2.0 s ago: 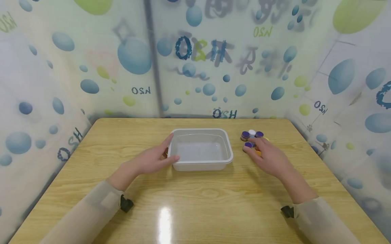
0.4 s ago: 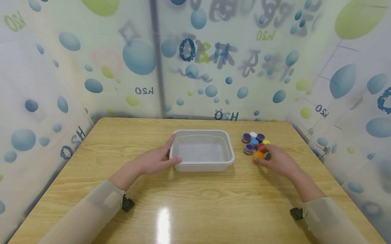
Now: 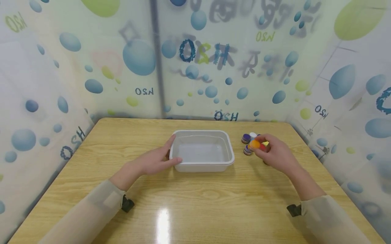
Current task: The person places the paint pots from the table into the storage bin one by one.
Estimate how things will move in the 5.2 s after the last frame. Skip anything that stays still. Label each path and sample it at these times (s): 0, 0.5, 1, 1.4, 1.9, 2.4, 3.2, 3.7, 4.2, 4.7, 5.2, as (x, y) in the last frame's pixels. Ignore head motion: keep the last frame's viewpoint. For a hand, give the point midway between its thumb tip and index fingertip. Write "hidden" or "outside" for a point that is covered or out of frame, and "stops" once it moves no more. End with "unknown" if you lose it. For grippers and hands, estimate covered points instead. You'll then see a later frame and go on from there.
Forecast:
orange-lidded paint pot: (254, 146) (240, 136) (224, 133) (213, 134) (198, 134) (189, 137) (184, 146) stops
right hand: (250, 146) (234, 137) (220, 134) (207, 134) (193, 135) (184, 138) (179, 147) (177, 147) (177, 147) (181, 142) (206, 138)

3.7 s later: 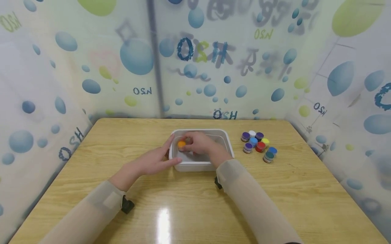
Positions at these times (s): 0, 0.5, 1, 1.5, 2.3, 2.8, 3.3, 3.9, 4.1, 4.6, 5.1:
dark green-lidded paint pot: (268, 157) (268, 157) (268, 157) (268, 157) (268, 157) (268, 157) (265, 158) (261, 157) (257, 153) (243, 144) (222, 141)
right hand: (177, 146) (177, 146) (180, 141) (205, 137) (258, 151) (265, 156) (259, 159) (256, 158) (254, 153) (239, 145) (219, 143)

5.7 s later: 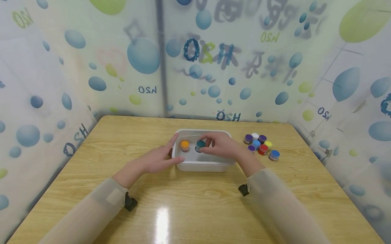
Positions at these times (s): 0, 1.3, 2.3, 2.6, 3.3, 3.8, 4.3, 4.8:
dark green-lidded paint pot: (200, 146) (187, 152) stops
right hand: (196, 147) (184, 151) (182, 151) (183, 152) (198, 137) (238, 138) (265, 147) (273, 150)

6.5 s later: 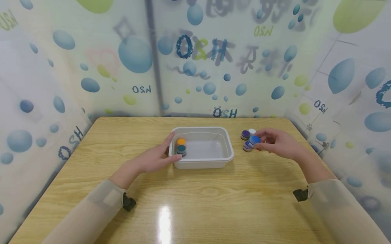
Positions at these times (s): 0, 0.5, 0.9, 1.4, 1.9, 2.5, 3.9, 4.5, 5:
blue-lidded paint pot: (254, 142) (227, 140) (201, 143) (185, 147) (184, 154) (182, 156) stops
right hand: (251, 142) (224, 141) (199, 144) (181, 148) (181, 154) (180, 156) (185, 150) (225, 142) (242, 149)

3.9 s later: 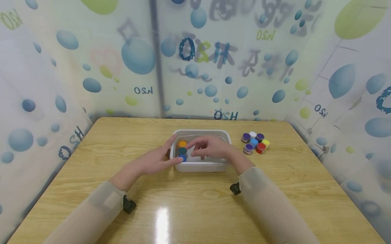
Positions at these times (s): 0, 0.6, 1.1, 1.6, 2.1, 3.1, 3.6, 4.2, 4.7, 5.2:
purple-lidded paint pot: (248, 149) (248, 149) (248, 149) (248, 149) (248, 149) (248, 152) (247, 148) (232, 142) (214, 140) (202, 140)
right hand: (186, 152) (227, 144) (243, 152) (249, 152) (248, 149) (244, 151) (244, 148) (229, 142) (212, 141) (199, 141)

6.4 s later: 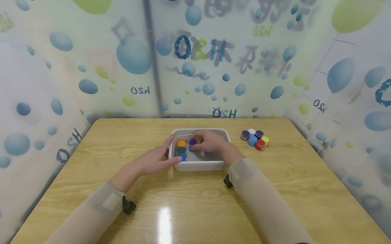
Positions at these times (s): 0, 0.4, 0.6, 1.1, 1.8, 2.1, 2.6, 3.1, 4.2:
right hand: (187, 144) (186, 145) (186, 144) (186, 144) (186, 144) (186, 142) (192, 136) (213, 137) (256, 144)

